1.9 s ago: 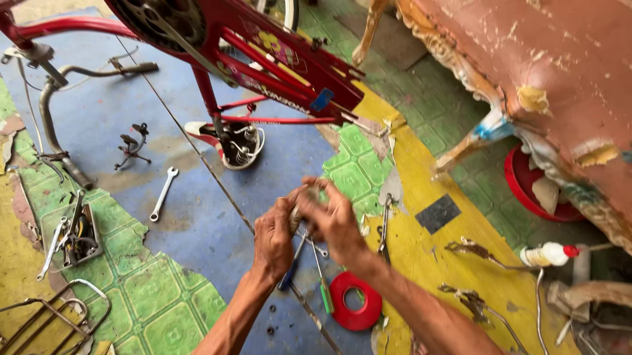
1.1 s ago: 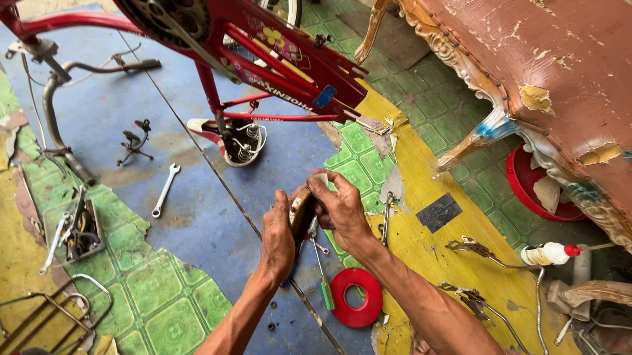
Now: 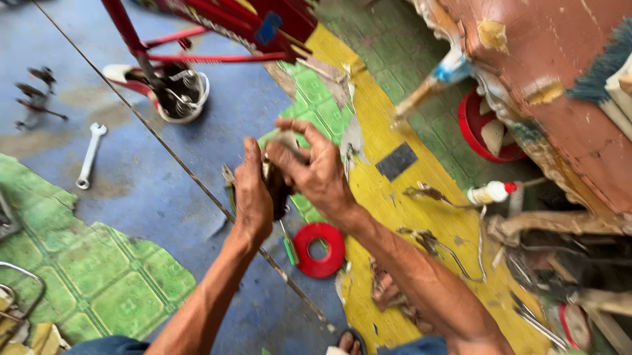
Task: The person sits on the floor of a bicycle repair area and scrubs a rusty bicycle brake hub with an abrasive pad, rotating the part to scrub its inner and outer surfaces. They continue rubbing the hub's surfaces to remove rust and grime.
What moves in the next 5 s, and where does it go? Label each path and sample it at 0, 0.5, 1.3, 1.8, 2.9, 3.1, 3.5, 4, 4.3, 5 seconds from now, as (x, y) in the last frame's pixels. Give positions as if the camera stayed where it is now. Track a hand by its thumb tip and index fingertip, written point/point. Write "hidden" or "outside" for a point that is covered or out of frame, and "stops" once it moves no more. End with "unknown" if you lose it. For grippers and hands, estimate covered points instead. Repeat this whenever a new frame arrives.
rusty round brake hub: (275, 181) (270, 178) (255, 187) (251, 186) (233, 171) (232, 171) (233, 173) (252, 179) (250, 194) (247, 185)
small gray abrasive pad: (283, 148) (282, 142) (254, 150) (255, 152) (277, 158) (277, 155) (276, 159) (288, 134) (261, 161) (273, 163)
left hand: (246, 141)/(286, 173) (237, 143)/(277, 164) (221, 147)/(259, 172) (214, 143)/(268, 151) (168, 132)/(250, 131) (164, 132)/(245, 130) (168, 132)/(248, 133) (201, 141)/(270, 158) (212, 155)/(261, 186) (247, 174)/(265, 161)
right hand: (276, 148)/(281, 125) (262, 147)/(265, 130) (245, 158)/(252, 130) (251, 155)/(251, 130) (267, 162)/(264, 145) (264, 162)/(264, 135) (261, 164)/(263, 128) (273, 143)/(275, 130) (242, 167)/(246, 148) (258, 172)/(249, 156)

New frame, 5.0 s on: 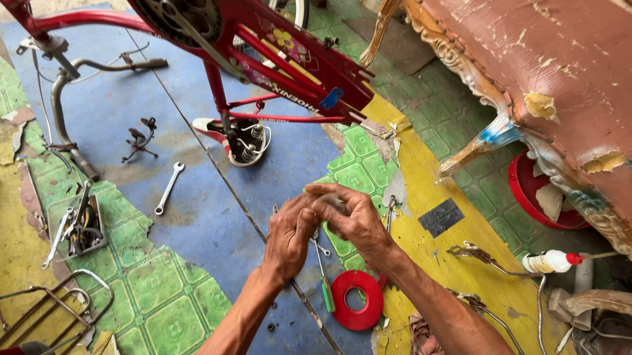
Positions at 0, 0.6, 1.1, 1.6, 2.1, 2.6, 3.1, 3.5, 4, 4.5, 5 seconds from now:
rusty round brake hub: (309, 219) (314, 220) (310, 220) (319, 221) (318, 222) (317, 222) (319, 225) (322, 229) (307, 238) (319, 257) (319, 255)
small gray abrasive pad: (332, 202) (326, 197) (325, 208) (333, 201) (327, 199) (327, 213) (328, 202) (344, 191) (335, 211) (333, 212) (333, 203)
left hand: (312, 208)/(325, 199) (312, 212)/(318, 191) (310, 212)/(318, 194) (312, 216)/(320, 196) (309, 212)/(319, 197) (307, 214)/(320, 197) (309, 217)/(322, 198) (313, 214)/(325, 205) (291, 192)/(309, 206) (316, 211)/(330, 222) (314, 207)/(329, 220)
right hand: (319, 209)/(311, 194) (319, 197)/(319, 171) (316, 207)/(320, 179) (319, 206)/(320, 179) (320, 203)/(326, 175) (314, 210)/(321, 176) (321, 205)/(318, 185) (339, 191)/(333, 188) (327, 217)/(313, 201) (320, 214)/(325, 215) (326, 208)/(321, 207)

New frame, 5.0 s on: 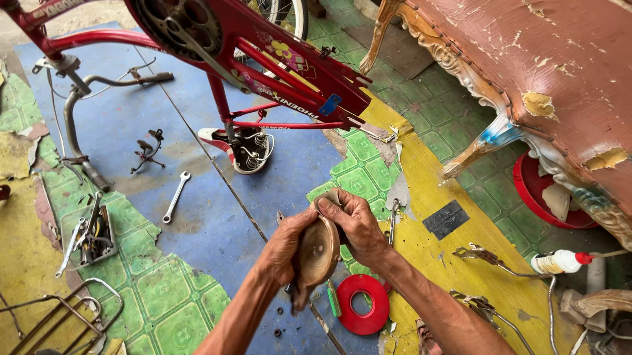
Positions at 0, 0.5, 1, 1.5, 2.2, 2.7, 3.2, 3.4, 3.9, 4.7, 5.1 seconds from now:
rusty round brake hub: (316, 250) (307, 243) (292, 220) (301, 227) (302, 232) (296, 224) (297, 225) (298, 224) (299, 228) (304, 231) (303, 230)
small gray abrasive pad: (329, 199) (322, 204) (317, 230) (323, 217) (325, 208) (318, 236) (317, 229) (317, 227) (327, 211) stops
left hand: (311, 203)/(326, 216) (302, 196)/(320, 210) (273, 182)/(289, 191) (284, 191)/(302, 199) (284, 191)/(302, 199) (280, 189)/(299, 200) (283, 192)/(300, 201) (283, 187)/(302, 197) (281, 186)/(299, 198) (290, 188)/(305, 201) (288, 189)/(305, 200)
right hand: (321, 203)/(317, 203) (320, 208)/(319, 207) (304, 232)/(309, 192) (314, 227)/(312, 202) (311, 214)/(313, 202) (310, 235)/(314, 205) (308, 230)/(314, 204) (303, 235)/(310, 202) (310, 218)/(318, 203) stops

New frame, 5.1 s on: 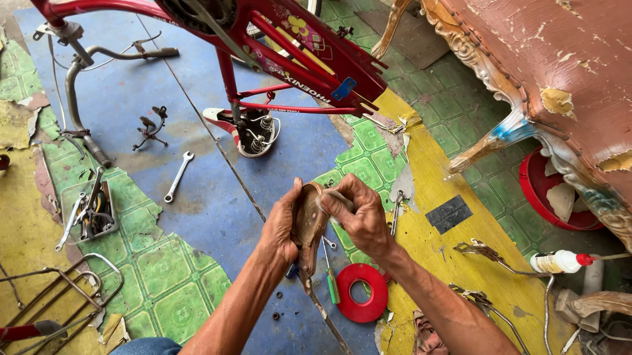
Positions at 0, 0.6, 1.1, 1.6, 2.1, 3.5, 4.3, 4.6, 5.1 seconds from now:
small gray abrasive pad: (338, 199) (330, 225) (336, 211) (341, 200) (343, 190) (309, 189) (312, 194) (312, 197) (301, 224)
left hand: (296, 176)/(312, 188) (289, 174)/(310, 186) (288, 174)/(308, 185) (287, 171)/(305, 184) (257, 167)/(328, 178) (271, 169)/(317, 173) (285, 170)/(333, 181) (287, 170)/(331, 186) (280, 168)/(327, 182)
right hand: (319, 207)/(328, 196) (323, 227)/(330, 198) (324, 214)/(334, 201) (333, 194)/(339, 199) (339, 184)/(339, 193) (313, 206)/(309, 192) (318, 215)/(305, 200) (317, 215)/(302, 199) (313, 233)/(301, 224)

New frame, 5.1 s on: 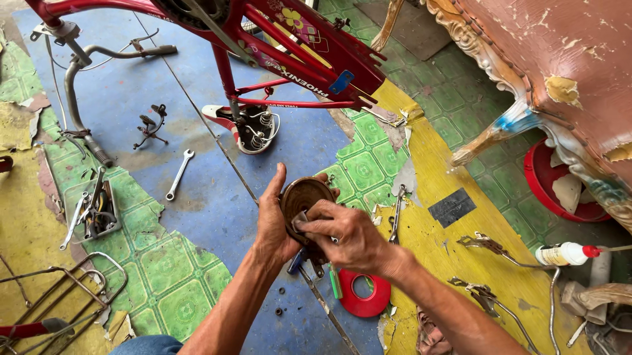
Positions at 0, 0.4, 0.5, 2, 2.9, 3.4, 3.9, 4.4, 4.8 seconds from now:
rusty round brake hub: (306, 207) (306, 209) (305, 209) (304, 203) (308, 212) (309, 216) (292, 199) (293, 199) (297, 206)
small gray abrasive pad: (300, 222) (302, 226) (317, 210) (315, 196) (313, 222) (307, 230) (308, 234) (321, 214) (304, 208)
left hand: (278, 166)/(326, 179) (280, 164)/(328, 178) (276, 163)/(325, 177) (273, 168)/(313, 164) (277, 165)/(333, 181) (283, 167)/(338, 188) (255, 158)/(310, 170) (247, 159)/(305, 167) (253, 163)/(302, 180)
right hand: (313, 231)/(301, 223) (320, 234)/(304, 228) (335, 221)/(316, 211) (319, 212)/(311, 199) (331, 230)/(310, 221) (328, 241)/(311, 239) (325, 244)/(309, 241) (332, 226)/(316, 220) (321, 227)/(303, 213)

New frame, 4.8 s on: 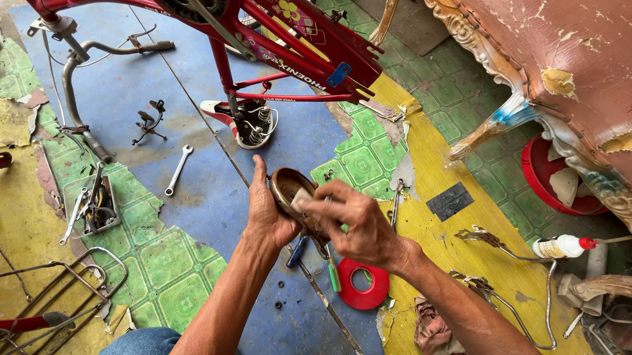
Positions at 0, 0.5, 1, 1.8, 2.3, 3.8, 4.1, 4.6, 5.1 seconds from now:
rusty round brake hub: (294, 199) (292, 205) (291, 208) (299, 208) (300, 210) (305, 213) (301, 209) (303, 213) (306, 215)
small gray abrasive pad: (301, 200) (297, 217) (302, 199) (307, 212) (304, 214) (303, 211) (303, 216) (306, 213) (305, 204)
left hand: (251, 157)/(299, 173) (263, 151)/(291, 178) (258, 159)/(293, 192) (283, 163)/(297, 197) (292, 165)/(302, 194) (297, 165)/(299, 193) (293, 163)/(299, 191) (294, 163)/(298, 194) (299, 164)/(306, 196)
right hand: (318, 218)/(300, 205) (322, 219)/(301, 210) (315, 202)/(311, 181) (300, 218)/(308, 222) (299, 218)/(314, 226) (294, 217)/(318, 226) (299, 221)/(314, 227) (297, 216)/(315, 225) (302, 210)/(312, 225)

